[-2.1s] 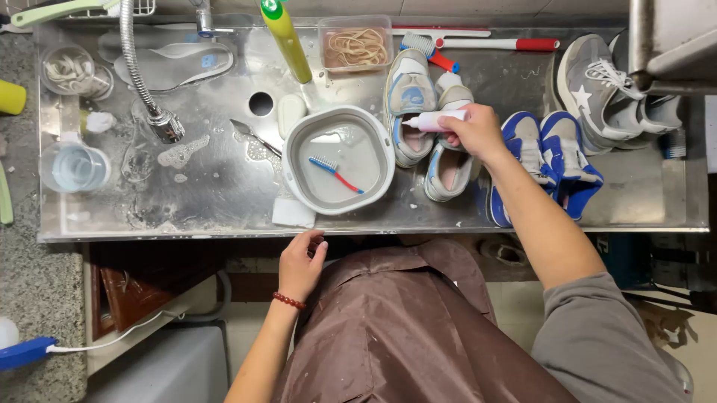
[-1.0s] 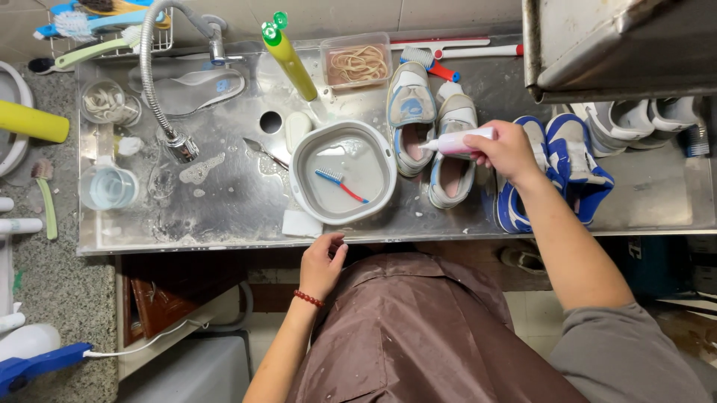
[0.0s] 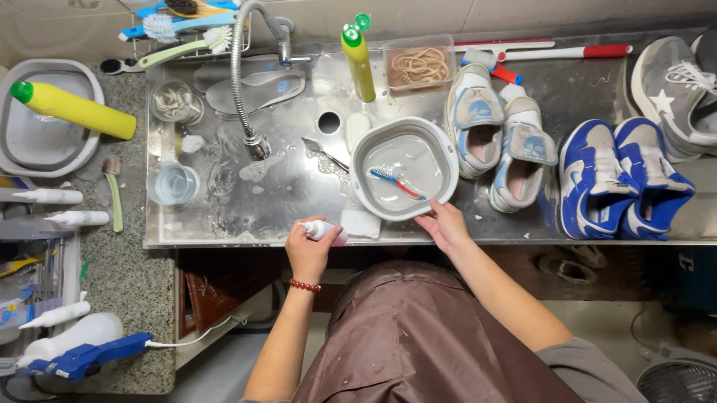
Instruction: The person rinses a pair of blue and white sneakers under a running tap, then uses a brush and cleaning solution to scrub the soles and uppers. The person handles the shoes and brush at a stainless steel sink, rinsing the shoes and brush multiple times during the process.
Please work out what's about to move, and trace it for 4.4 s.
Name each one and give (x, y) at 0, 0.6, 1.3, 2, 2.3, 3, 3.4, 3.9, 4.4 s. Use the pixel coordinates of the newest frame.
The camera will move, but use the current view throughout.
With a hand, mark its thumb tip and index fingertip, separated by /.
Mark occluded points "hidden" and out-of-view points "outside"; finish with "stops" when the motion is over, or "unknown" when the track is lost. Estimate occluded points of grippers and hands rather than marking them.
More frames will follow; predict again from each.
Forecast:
small white and pink squeeze bottle: (323, 232) (289, 195) (248, 113) (197, 135) (196, 153) stops
grey and white basin of water: (403, 168) (383, 132) (393, 127) stops
white oval scrub brush: (357, 130) (357, 130) (357, 130) (357, 130) (357, 130) (357, 130) (323, 120) (287, 181) (266, 196)
blue and white sneaker: (651, 178) (651, 178) (651, 178) (651, 178) (651, 178) (651, 178) (651, 178) (651, 178) (641, 166)
left hand: (338, 228)/(322, 219) (295, 196)/(278, 180) (250, 116)/(231, 101) (206, 138)/(185, 127) (200, 154)/(178, 147) (354, 151)/(348, 126) (346, 138)/(331, 130) (301, 198)/(287, 192) (277, 209)/(264, 201)
right hand: (433, 199)/(425, 198) (399, 169)/(394, 166) (396, 217)/(388, 218) (463, 244)/(455, 251) (476, 241)/(469, 251) (514, 236)/(503, 241) (548, 259)/(536, 263) (491, 241)/(499, 244) (598, 207)/(604, 205)

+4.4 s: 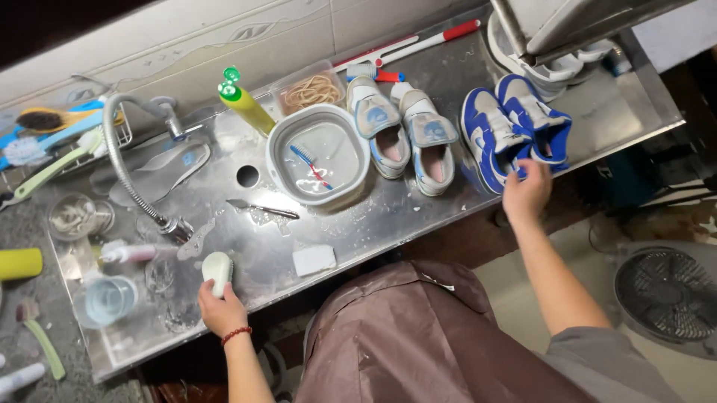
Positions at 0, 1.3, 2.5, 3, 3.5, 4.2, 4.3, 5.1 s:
white oval scrub brush: (216, 272) (188, 268) (136, 289) stops
blue and white sneaker: (495, 140) (368, 207) (157, 267) (162, 273) (151, 283) (140, 283) (139, 286) (134, 300)
blue and white sneaker: (536, 121) (383, 174) (180, 243) (190, 248) (190, 256) (206, 245) (202, 251) (180, 260)
white rectangular sponge: (314, 260) (314, 260) (314, 260) (295, 263) (339, 246) stops
left hand: (227, 284)/(211, 282) (182, 296)/(166, 285) (151, 305)/(129, 290) (156, 308)/(136, 295) (155, 307)/(137, 295) (138, 285)/(132, 277) (144, 291)/(137, 283) (143, 278)/(141, 273)
right hand: (514, 171)/(518, 167) (380, 220)/(371, 212) (172, 299)/(176, 274) (274, 285)/(268, 259) (210, 280)/(199, 252) (207, 245)/(212, 235) (207, 257)/(209, 246) (179, 288)/(169, 264)

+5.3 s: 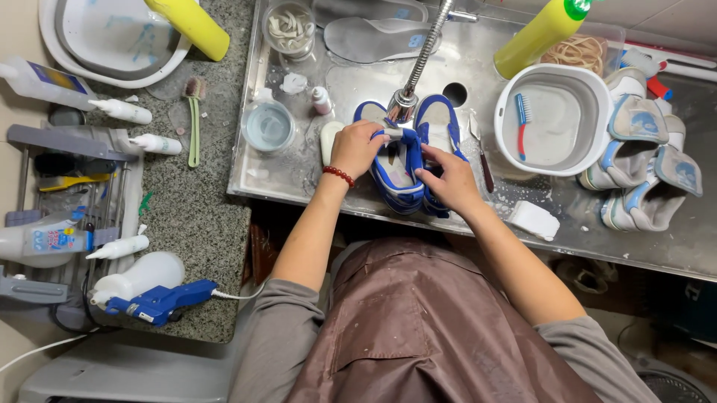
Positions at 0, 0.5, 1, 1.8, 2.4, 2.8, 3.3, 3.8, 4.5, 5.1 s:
blue and white sneaker: (391, 157) (388, 166) (381, 131) (382, 118) (420, 137) stops
blue and white sneaker: (440, 143) (440, 143) (435, 152) (434, 148) (439, 155) (447, 162) (449, 166) (450, 147) (453, 149) (450, 168)
flexible metal tap hose with spray head: (422, 59) (422, 59) (422, 59) (422, 59) (431, 31) (445, 33) (471, 46) (466, 59) stops
left hand: (386, 137)/(383, 130) (376, 134)/(373, 129) (376, 137)/(378, 125) (377, 149)/(365, 119) (432, 111)/(417, 99) (462, 111)/(437, 107) (478, 135)/(484, 103) (430, 177)/(421, 146) (417, 165)/(404, 134) (434, 157)/(425, 133)
right hand: (418, 173)/(423, 145) (400, 212)/(404, 175) (416, 144)/(424, 122) (446, 52)/(451, 29) (444, 147)/(449, 129) (479, 184)/(480, 176) (457, 180)/(471, 156) (460, 167)/(463, 151) (471, 160)/(449, 160) (460, 178)/(451, 172)

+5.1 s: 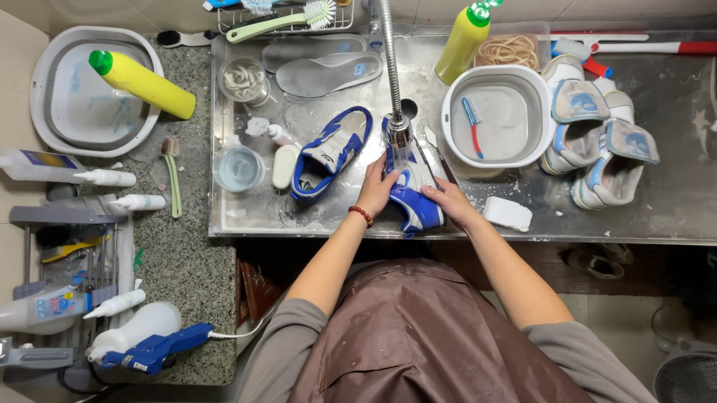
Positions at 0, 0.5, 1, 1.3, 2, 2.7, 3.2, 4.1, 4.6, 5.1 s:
blue and white sneaker: (412, 179) (422, 169) (424, 165) (425, 166) (427, 163) (420, 166) (421, 175) (437, 191) (438, 197) (455, 202)
left hand: (397, 172)/(386, 152) (421, 181)/(401, 153) (418, 165)/(407, 158) (417, 166)/(414, 159) (418, 190)/(415, 154) (402, 159)/(409, 160) (414, 166)/(417, 162) (400, 155)/(394, 142) (404, 159)/(399, 149) (404, 163)/(409, 160)
right hand: (424, 187)/(417, 183) (431, 181)/(422, 178) (429, 178)/(425, 174) (430, 171)/(425, 175) (441, 158)/(428, 162) (432, 177)/(425, 168) (426, 174)/(419, 173) (460, 170)/(438, 180) (473, 182)/(448, 191) (500, 194)/(477, 197)

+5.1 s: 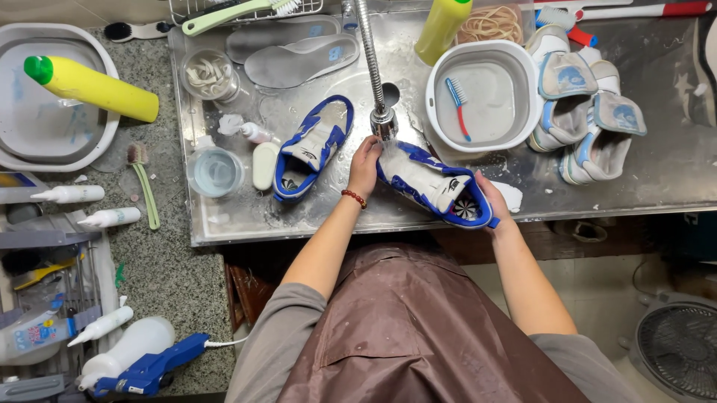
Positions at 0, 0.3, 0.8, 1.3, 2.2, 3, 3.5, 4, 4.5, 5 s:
blue and white sneaker: (434, 184) (440, 185) (438, 183) (436, 181) (370, 129) (381, 154) (400, 155) (412, 166) (416, 158) (432, 169)
left hand: (379, 147)/(384, 143) (391, 155)/(392, 143) (405, 162)/(395, 138) (383, 137)/(394, 128) (346, 128)/(354, 118) (367, 151)/(369, 146) (384, 135)/(368, 139) (390, 131)/(361, 123) (380, 132)/(370, 137) (368, 131)/(378, 123)
right hand: (478, 171)/(456, 176) (487, 170)/(465, 174) (481, 170)/(459, 173) (486, 175)/(459, 180) (420, 155)/(421, 149) (410, 137)/(402, 138) (411, 156)/(405, 154) (430, 155)/(422, 159) (462, 169)/(447, 164) (492, 160)/(470, 170)

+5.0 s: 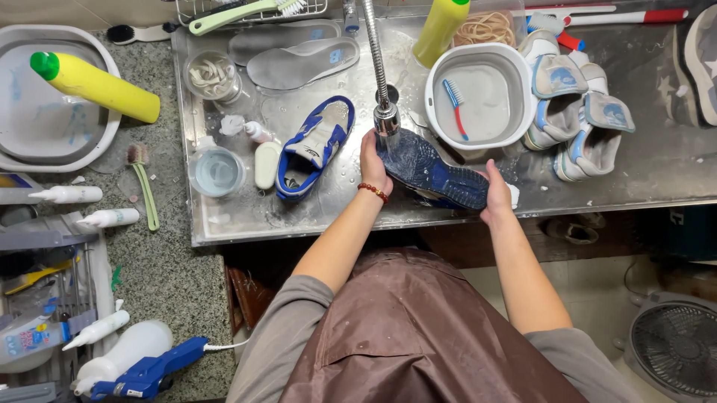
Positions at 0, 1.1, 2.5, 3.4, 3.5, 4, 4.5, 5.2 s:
blue and white sneaker: (432, 171) (349, 154) (330, 171) (339, 186) (339, 186) (370, 161) (405, 145) (415, 163)
left hand: (370, 135)/(379, 127) (282, 138)/(291, 129) (270, 166)/(268, 157) (275, 210)/(282, 201) (275, 211)/(282, 202) (308, 187)/(315, 178) (346, 155)/(351, 152) (364, 126)/(355, 115)
right hand: (490, 162)/(469, 172) (405, 142)/(392, 139) (383, 149)/(374, 141) (379, 127)/(372, 132) (381, 128)/(376, 132) (414, 96)/(399, 98) (436, 133)/(438, 96) (454, 175)/(457, 162)

